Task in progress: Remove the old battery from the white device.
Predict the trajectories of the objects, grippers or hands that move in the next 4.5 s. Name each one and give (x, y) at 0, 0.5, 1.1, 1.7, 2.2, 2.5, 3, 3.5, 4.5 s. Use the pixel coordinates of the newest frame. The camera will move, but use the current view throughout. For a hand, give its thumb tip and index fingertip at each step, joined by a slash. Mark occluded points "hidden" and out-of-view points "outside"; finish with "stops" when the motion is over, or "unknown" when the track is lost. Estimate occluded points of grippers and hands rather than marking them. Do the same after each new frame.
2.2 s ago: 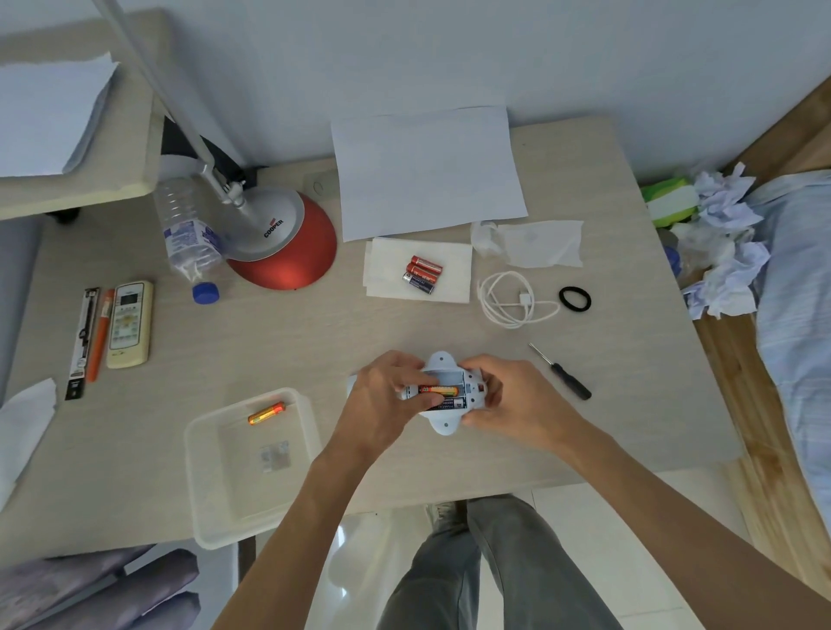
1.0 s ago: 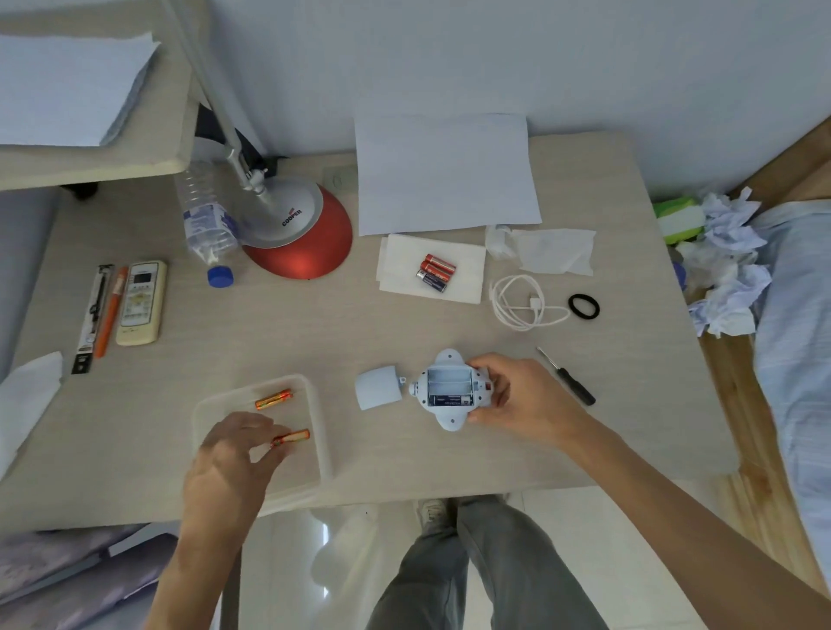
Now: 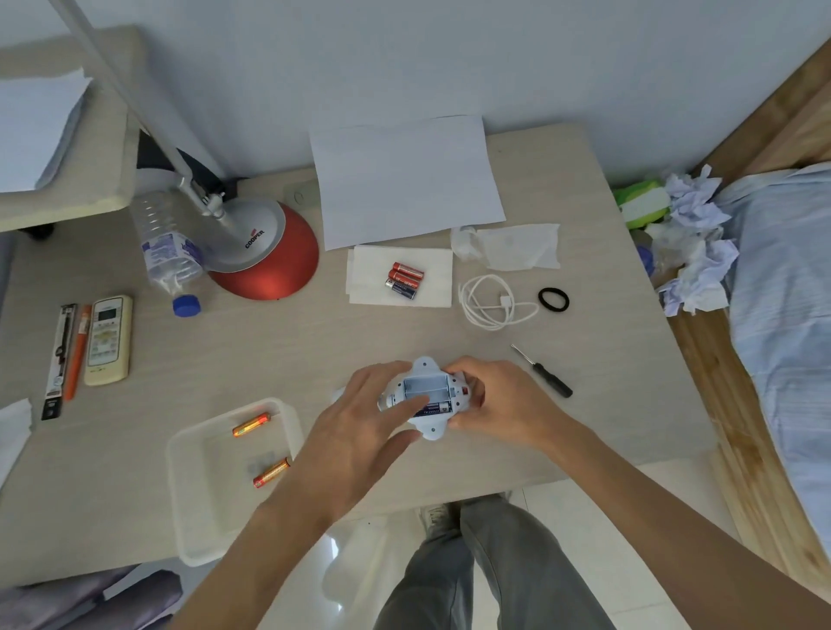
dark blue battery: (434, 408) (432, 412) (431, 418) (433, 418) (431, 412) (433, 415) (432, 416) (399, 422) (254, 462)
left hand: (411, 432)/(422, 396) (413, 429)/(448, 400) (418, 430)/(449, 402) (423, 432)/(452, 402) (437, 425)/(448, 397) (447, 425)/(446, 399) (451, 420)/(442, 402) (409, 427)/(408, 406) (263, 462)/(259, 451)

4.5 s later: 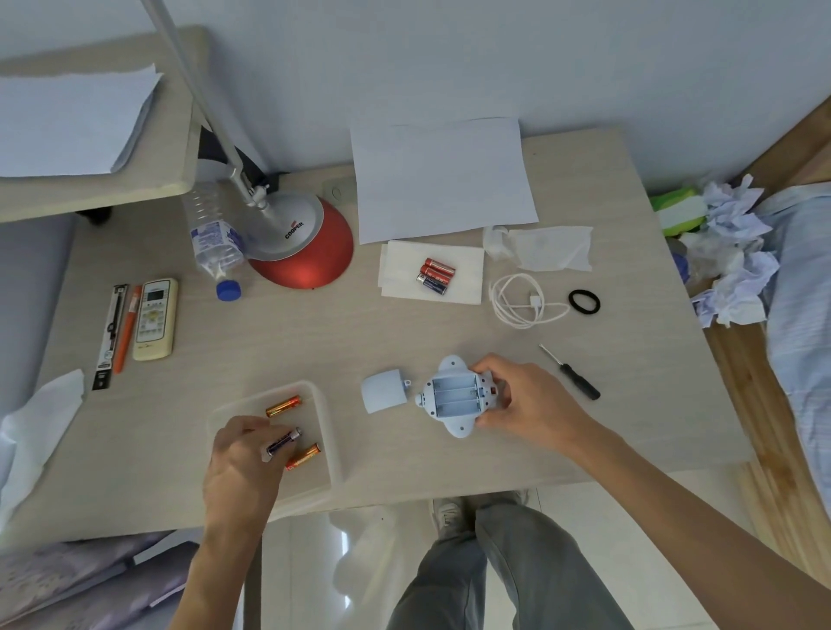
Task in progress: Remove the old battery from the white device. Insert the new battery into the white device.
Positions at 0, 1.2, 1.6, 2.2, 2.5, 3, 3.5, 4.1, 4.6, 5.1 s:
dark blue battery: (282, 443) (277, 420) stops
dark blue battery: (432, 284) (433, 285) (428, 288) (411, 363) (429, 370) (453, 385) stops
left hand: (291, 443)/(287, 433) (445, 300)/(423, 286) (440, 297)/(419, 283) (423, 384)/(411, 342) (433, 385)/(432, 344) (455, 391)/(467, 370) (469, 395)/(472, 374) (466, 387)/(460, 368) (467, 386)/(460, 363) (446, 275)/(415, 256)

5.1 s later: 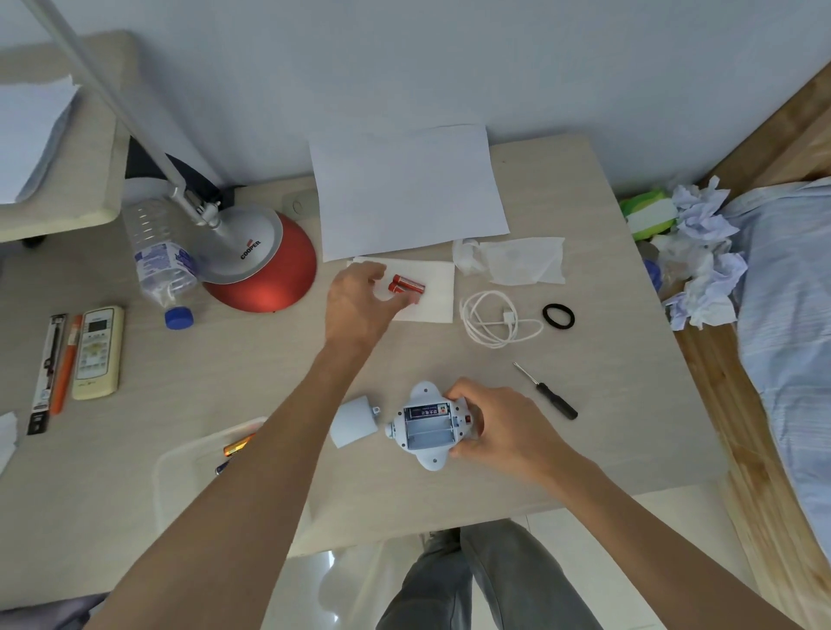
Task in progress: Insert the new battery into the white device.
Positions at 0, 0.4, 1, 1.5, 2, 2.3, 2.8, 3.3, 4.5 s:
red battery: (404, 291) (392, 298) (400, 395) (423, 426) stops
left hand: (415, 292)/(382, 273) (408, 305)/(386, 285) (400, 406)/(403, 392) (416, 427)/(415, 417) (423, 430)/(423, 406) (423, 421)/(403, 380) (431, 422)/(411, 386) (395, 328)/(394, 303) (411, 299)/(405, 281)

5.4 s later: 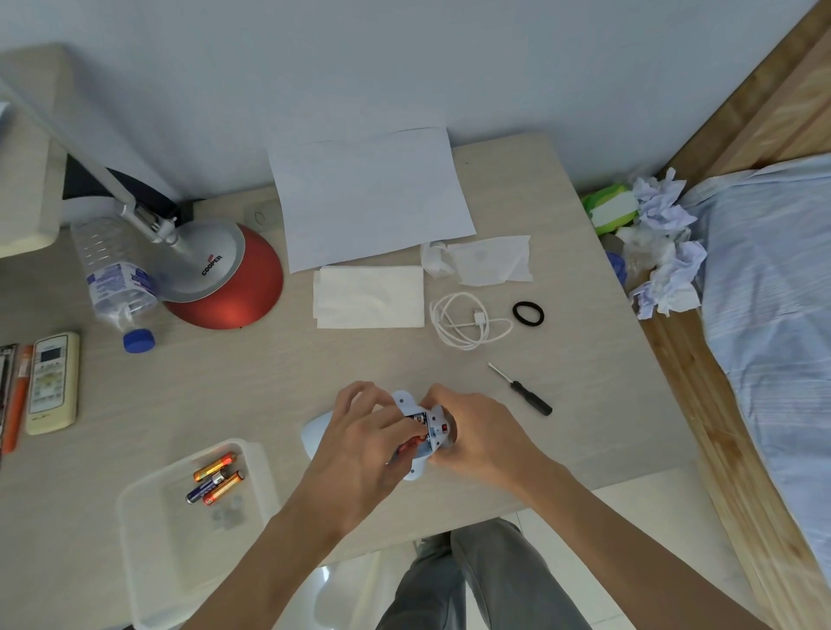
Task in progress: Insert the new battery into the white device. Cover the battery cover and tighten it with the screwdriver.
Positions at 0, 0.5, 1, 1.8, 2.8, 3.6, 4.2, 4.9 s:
white battery cover: (317, 435) (317, 435) (317, 435) (317, 435) (331, 442) (397, 429) (394, 426) (387, 428)
dark blue battery: (417, 418) (417, 419) (400, 419) (398, 418) (401, 416) hidden hidden hidden
left hand: (412, 437)/(415, 433) (418, 441)/(424, 434) (416, 447)/(424, 422) (414, 444)/(397, 405) (350, 458)/(340, 417) (423, 454)/(413, 399) (413, 454)/(399, 402) (404, 450)/(390, 403)
right hand: (421, 441)/(433, 416) (422, 442)/(430, 416) (425, 444)/(426, 415) (421, 448)/(421, 411) (425, 451)/(421, 409) (423, 447)/(427, 410) (424, 446)/(423, 407) (412, 429)/(403, 396)

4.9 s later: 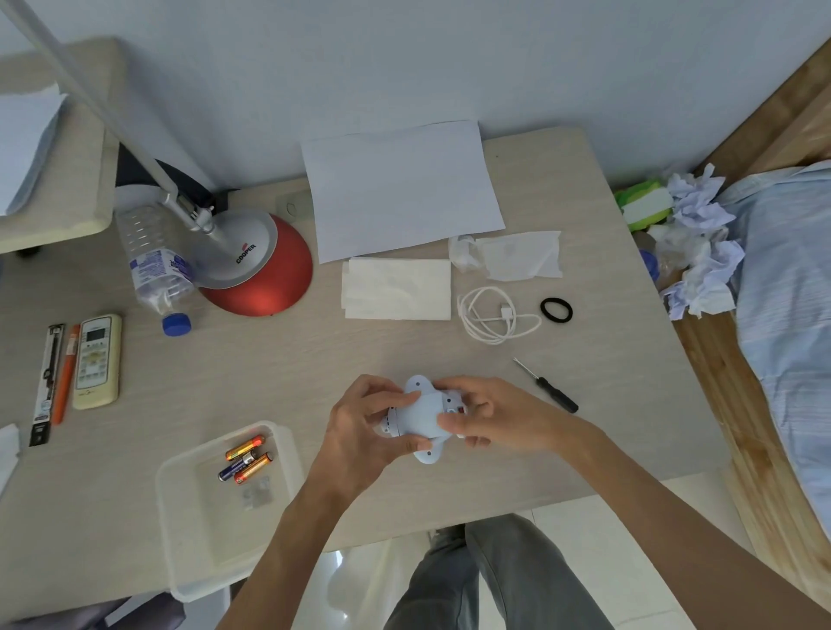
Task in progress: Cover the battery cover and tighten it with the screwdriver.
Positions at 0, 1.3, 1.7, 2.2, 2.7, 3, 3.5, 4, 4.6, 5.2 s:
small black screwdriver: (549, 388) (545, 385) (533, 380) (486, 402) (478, 402) (482, 393) (478, 390) (482, 393) (490, 386) (490, 387)
left hand: (428, 441)/(415, 394) (432, 444)/(416, 386) (433, 442)/(418, 388) (440, 434)/(421, 383) (447, 433)/(415, 387) stops
right hand: (437, 421)/(428, 387) (525, 397)/(545, 378) (539, 383)/(545, 390) (491, 394)/(494, 405) (476, 379)/(498, 400) (490, 384)/(492, 392) (476, 380)/(505, 400) (457, 394)/(476, 392) (478, 388)/(478, 379) (476, 395)/(480, 384)

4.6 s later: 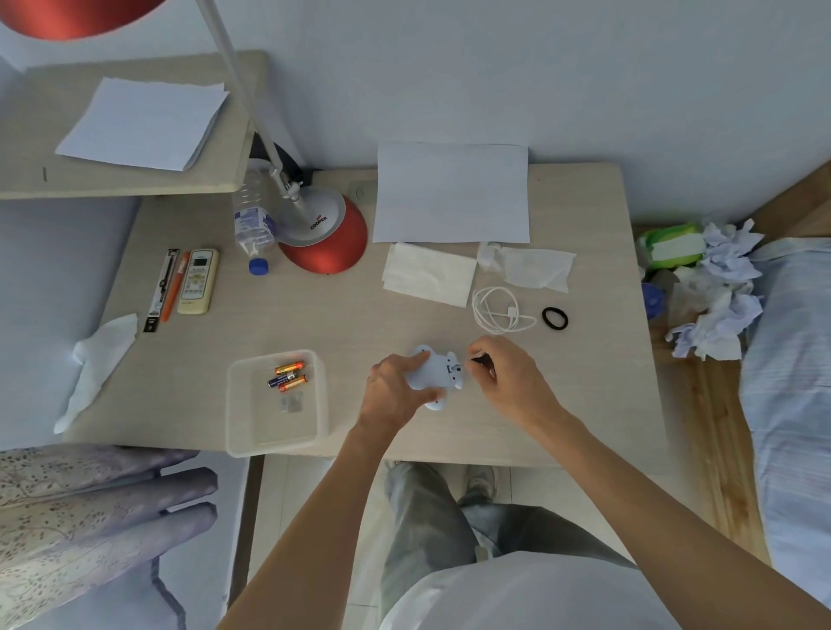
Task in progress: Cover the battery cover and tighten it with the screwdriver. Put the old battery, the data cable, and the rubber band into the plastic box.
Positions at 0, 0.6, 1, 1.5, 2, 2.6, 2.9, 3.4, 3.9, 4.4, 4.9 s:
small black screwdriver: (480, 361) (481, 363) (480, 361) (482, 363) (483, 362) (480, 364) (481, 362) (483, 368) (515, 378) (518, 399) (518, 399)
left hand: (444, 391)/(425, 351) (444, 392)/(426, 351) (445, 392)/(425, 351) (445, 393)/(427, 351) (444, 392)/(425, 352) (445, 391)/(426, 351) (445, 392)/(425, 352) (443, 391)/(427, 351) (439, 391)/(425, 351) (433, 400)/(421, 356) (433, 336)/(422, 304)
right hand: (471, 362)/(474, 355) (469, 367)/(475, 360) (473, 365)/(474, 364) (473, 362)/(483, 369) (468, 357)/(486, 369) (468, 367)/(475, 365) (476, 356)/(497, 376) (484, 376)/(478, 371) (514, 379)/(515, 386) (519, 380)/(530, 379) (595, 336)/(609, 324)

